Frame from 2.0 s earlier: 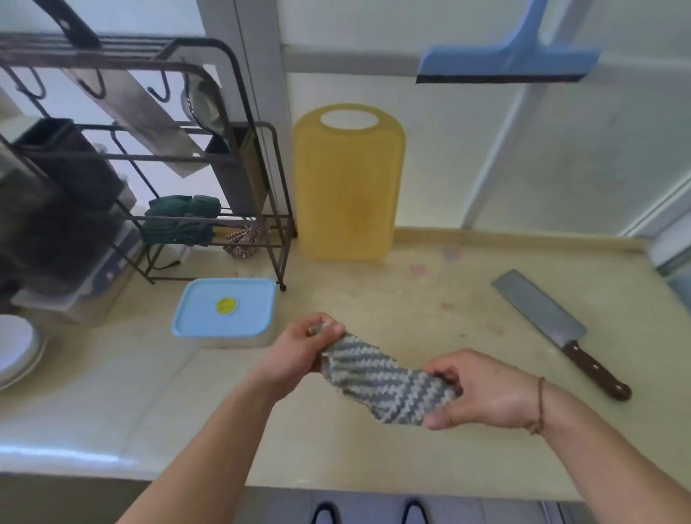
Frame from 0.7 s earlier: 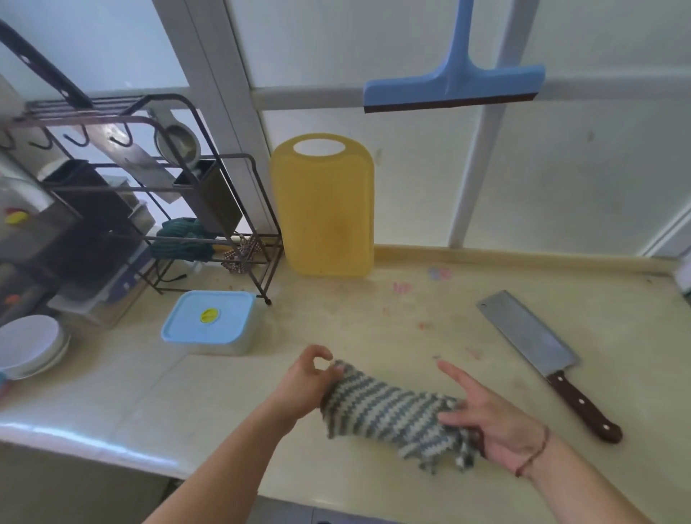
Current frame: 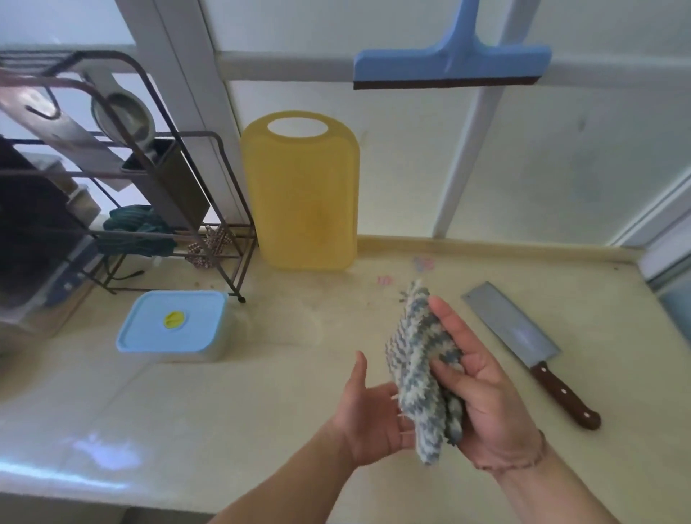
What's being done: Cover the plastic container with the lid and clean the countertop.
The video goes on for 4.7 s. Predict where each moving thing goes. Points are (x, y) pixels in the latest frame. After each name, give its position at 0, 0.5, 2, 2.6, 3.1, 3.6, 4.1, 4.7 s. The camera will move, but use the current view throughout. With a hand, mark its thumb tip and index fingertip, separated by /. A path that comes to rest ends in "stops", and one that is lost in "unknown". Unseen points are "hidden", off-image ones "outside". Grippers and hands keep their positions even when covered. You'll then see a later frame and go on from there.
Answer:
gray and white striped cloth: (421, 373) (439, 397) (464, 321) (539, 364) (366, 329) (314, 345) (518, 374) (235, 413)
cleaver with brown wooden handle: (526, 346) (526, 346) (554, 333) (570, 328) (463, 308) (415, 312) stops
left hand: (364, 352)/(429, 386) (403, 404)/(410, 372) (483, 332)/(478, 308) (527, 381)/(522, 381) (349, 341)/(344, 335) (314, 366)/(312, 341) (538, 421)/(542, 389) (229, 471)/(235, 439)
right hand: (429, 363)/(424, 299) (486, 415)/(490, 372) (560, 366)/(576, 376) (576, 359)/(595, 367) (481, 338)/(495, 331) (435, 331)/(446, 320) (545, 410)/(538, 390) (227, 459)/(234, 421)

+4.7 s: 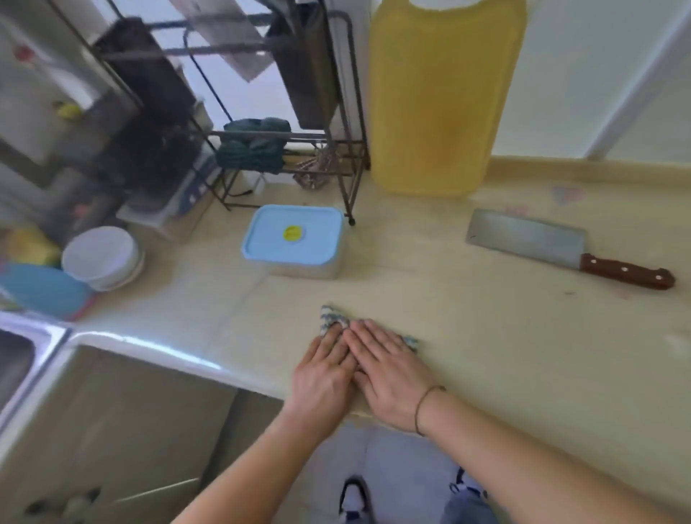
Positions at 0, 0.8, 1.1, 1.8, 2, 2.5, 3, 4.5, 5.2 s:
gray and white striped cloth: (356, 330) (656, 401) outside (401, 436) (274, 440) (97, 468) outside hidden hidden
left hand: (353, 381)/(354, 354) outside/(689, 446) outside (371, 400)/(384, 413) (272, 410)/(289, 385) (56, 467)/(103, 429) outside (227, 322)/(231, 320) (550, 295)/(550, 284)
right hand: (355, 369)/(355, 337) outside outside (426, 402)/(413, 342) (261, 396)/(263, 414) (96, 403)/(80, 423) outside (253, 326)/(233, 316) (607, 282)/(611, 258)

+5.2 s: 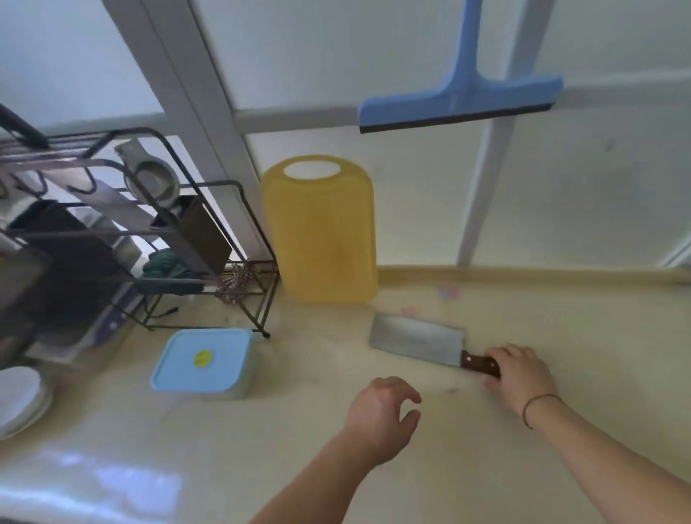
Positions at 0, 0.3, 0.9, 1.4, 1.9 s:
cleaver with brown wooden handle: (443, 348) (427, 343) outside outside (41, 85)
left hand: (418, 405)/(421, 391) (408, 383)/(408, 346) outside outside outside
right hand: (482, 376)/(483, 352) (477, 352)/(482, 345) outside outside outside

